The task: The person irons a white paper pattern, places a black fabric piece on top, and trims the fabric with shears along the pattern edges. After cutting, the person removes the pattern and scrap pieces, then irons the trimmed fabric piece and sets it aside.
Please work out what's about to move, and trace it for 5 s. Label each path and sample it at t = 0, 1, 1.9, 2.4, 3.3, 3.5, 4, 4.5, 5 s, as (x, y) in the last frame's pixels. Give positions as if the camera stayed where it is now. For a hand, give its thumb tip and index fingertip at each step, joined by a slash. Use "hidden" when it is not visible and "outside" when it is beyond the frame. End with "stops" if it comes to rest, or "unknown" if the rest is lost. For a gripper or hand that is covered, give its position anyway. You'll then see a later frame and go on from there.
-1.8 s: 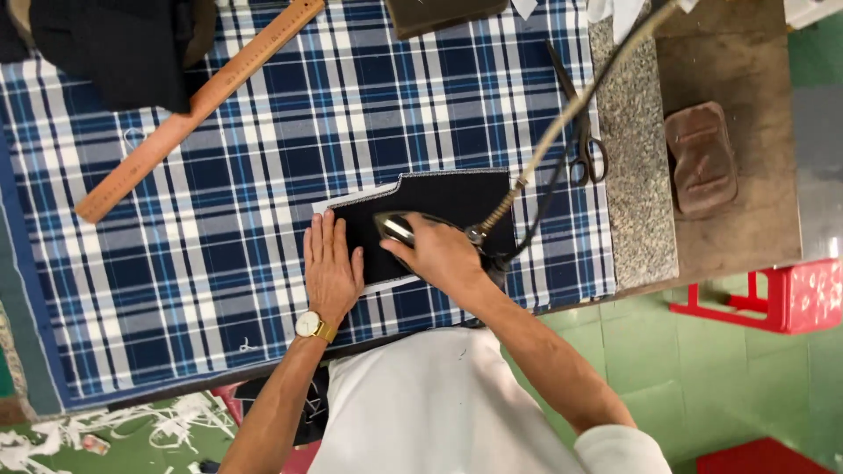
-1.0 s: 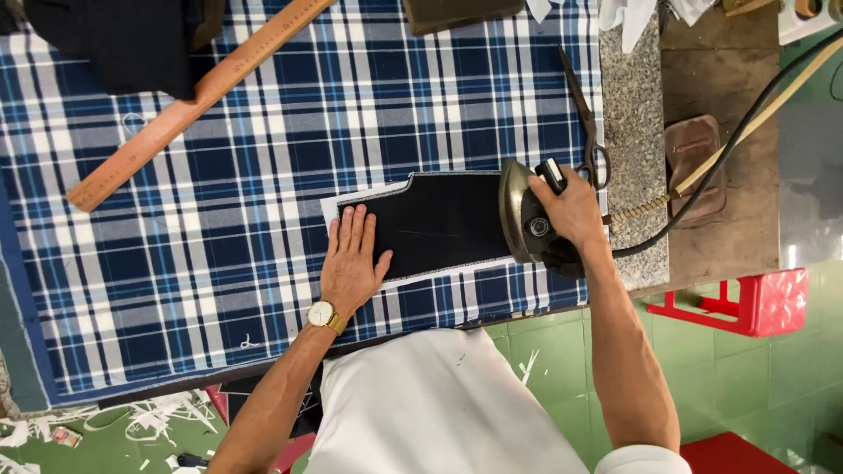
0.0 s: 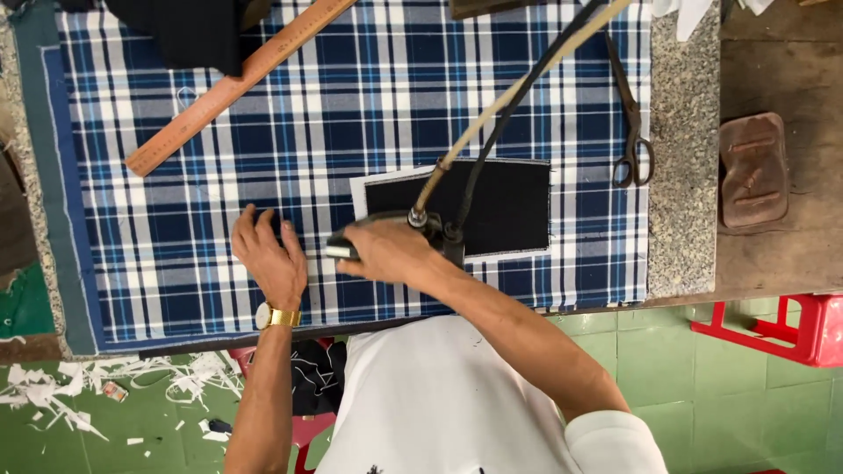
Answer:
metal steam iron: (389, 242) (563, 209) (421, 239) (582, 194) (404, 247) (395, 257) (524, 208) (635, 241) (653, 258)
small black fabric piece with white backing: (454, 211) (454, 211) (454, 211) (454, 211) (454, 211) (454, 211) (454, 211) (458, 214) (506, 208)
left hand: (283, 223)/(271, 211) (339, 224)/(327, 217) (319, 228)/(320, 228) (369, 241)/(354, 237) (301, 238)/(297, 238) (308, 238)/(305, 239) (370, 246)/(349, 242) (389, 248)/(362, 242) (516, 238)/(497, 224)
right hand: (337, 267)/(352, 255) (543, 178)/(559, 184) (358, 254)/(374, 240) (551, 157)/(572, 162) (343, 278)/(356, 258) (336, 284)/(349, 268) (468, 192)/(484, 185) (597, 217)/(610, 220) (615, 244)/(622, 237)

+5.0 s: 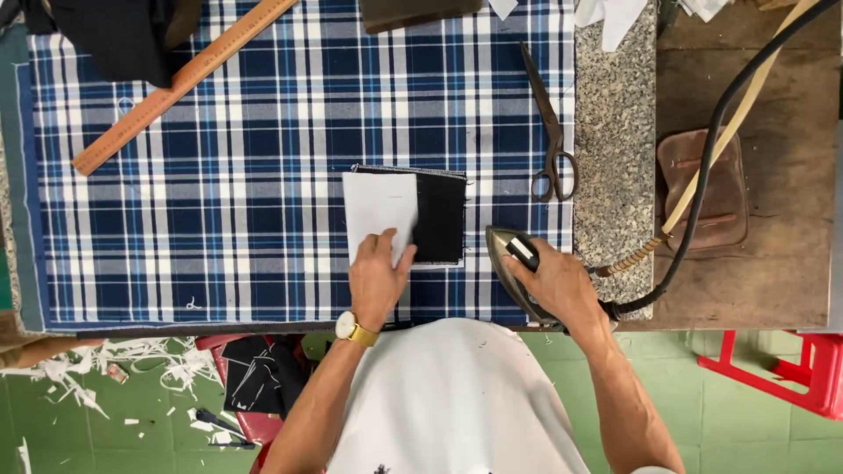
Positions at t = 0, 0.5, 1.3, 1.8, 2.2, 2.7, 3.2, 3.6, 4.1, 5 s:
metal steam iron: (529, 274) (537, 274) (737, 215) (734, 200) (738, 203) (688, 239) hidden hidden hidden hidden
small black fabric piece with white backing: (403, 217) (408, 219) (407, 221) (429, 216) (438, 222) (445, 225) (348, 279) (295, 347) (266, 381) (266, 381)
black fabric with white stitched edges: (266, 377) (266, 377) (266, 377) (266, 377) (266, 377) (266, 377) (266, 377) (266, 377) (266, 377) (275, 394)
left hand: (410, 247)/(394, 232) (370, 234)/(356, 234) (368, 234)/(347, 227) (445, 234)/(430, 215) (429, 231)/(401, 222) (417, 247)/(410, 249) (285, 335)/(282, 321) (235, 407)/(224, 405) (239, 430)/(249, 438) (287, 429)/(298, 432)
right hand: (506, 258)/(525, 252) (507, 265)/(523, 254) (751, 167)/(764, 203) (748, 153)/(754, 198) (758, 161)/(816, 154) (470, 225)/(479, 201) (290, 328)/(292, 290) (241, 388)/(231, 365) (246, 360)/(240, 352) (292, 357)/(291, 356)

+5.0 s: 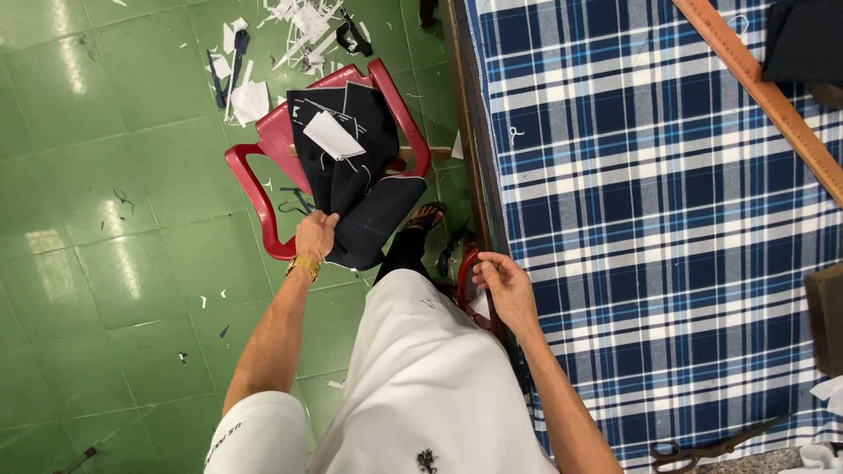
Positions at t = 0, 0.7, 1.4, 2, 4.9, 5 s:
black fabric with white stitched edges: (353, 178) (356, 179) (355, 182) (360, 182) (387, 183) (387, 183)
left hand: (338, 215)/(331, 222) (331, 235)/(328, 239) (317, 238)/(315, 242) (342, 264)/(337, 270) unknown
right hand: (484, 264)/(478, 257) (482, 269)/(475, 262) (481, 269)/(474, 262) (486, 269)/(480, 262) (722, 388)/(738, 390) (724, 364)/(740, 366)

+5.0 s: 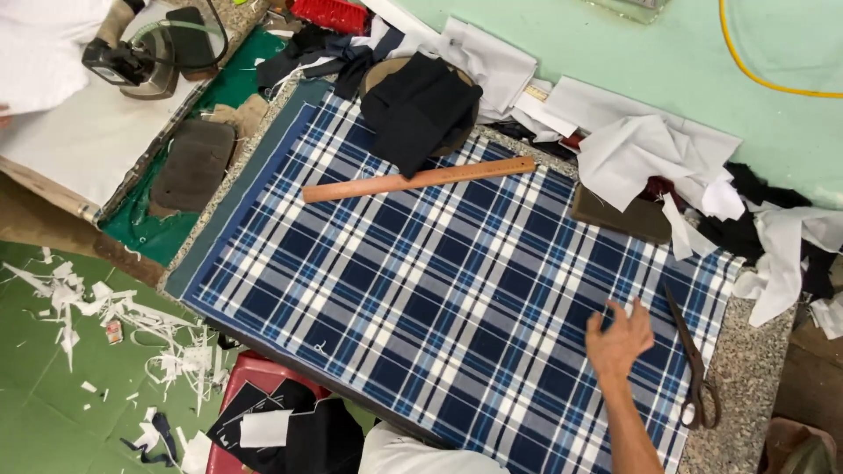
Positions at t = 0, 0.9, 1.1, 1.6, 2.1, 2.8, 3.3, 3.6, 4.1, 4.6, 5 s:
large tailor's shears: (694, 365) (699, 371) (696, 362) (708, 344) stops
long black fabric panel with chalk cross: (419, 112) (419, 112) (418, 111) (584, 298) (539, 359) (512, 356) (478, 335) (519, 374) (512, 330) (501, 327) (483, 337)
left hand: (215, 442)/(221, 466) (407, 134)/(394, 137) (398, 139)/(387, 144) (600, 279)/(583, 297) (477, 337)/(471, 330) (458, 359)/(458, 347) (376, 300)/(384, 294) (388, 300)/(395, 295) (394, 259)/(378, 247) (369, 298)/(362, 295) (340, 295)/(332, 293)
right hand: (598, 316)/(608, 303) (679, 420)/(695, 416) (673, 386)/(705, 381) (669, 338)/(679, 326) (673, 434)/(631, 409) (514, 403)/(522, 393) (601, 376)/(603, 366) (681, 419)/(685, 404) (675, 388)/(694, 384) (633, 411)/(647, 424) (626, 437)/(645, 440)

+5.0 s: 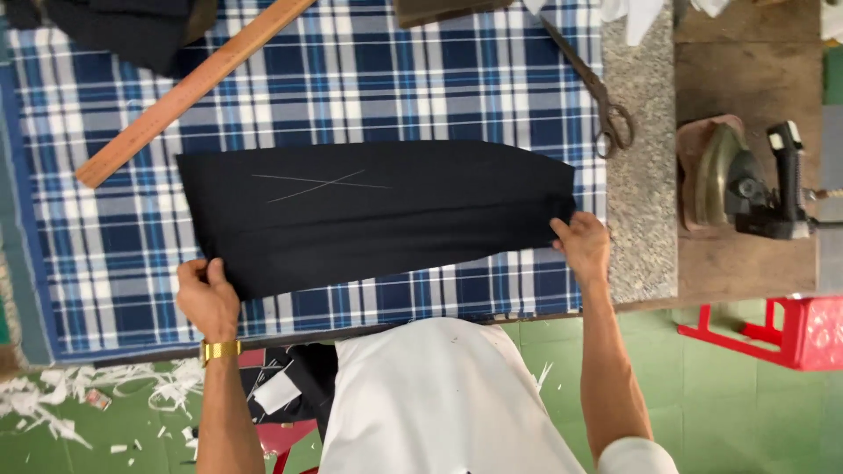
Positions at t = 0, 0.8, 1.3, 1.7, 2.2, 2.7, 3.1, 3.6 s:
long black fabric panel with chalk cross: (382, 213) (363, 205) (363, 232) (419, 258) (363, 101) (368, 180) (371, 210) (378, 204)
left hand: (215, 260)/(204, 263) (327, 220)/(338, 221) (440, 260)/(457, 252) (356, 266)/(357, 254) (68, 156)/(72, 117) (236, 243)/(239, 215) (241, 279)/(243, 250) (328, 219)/(308, 190)
right hand: (554, 223)/(573, 216) (488, 172)/(487, 151) (446, 293)/(428, 215) (498, 238)/(489, 222) (599, 68)/(606, 36) (543, 221)/(529, 204) (550, 245)/(529, 236) (383, 250)/(389, 210)

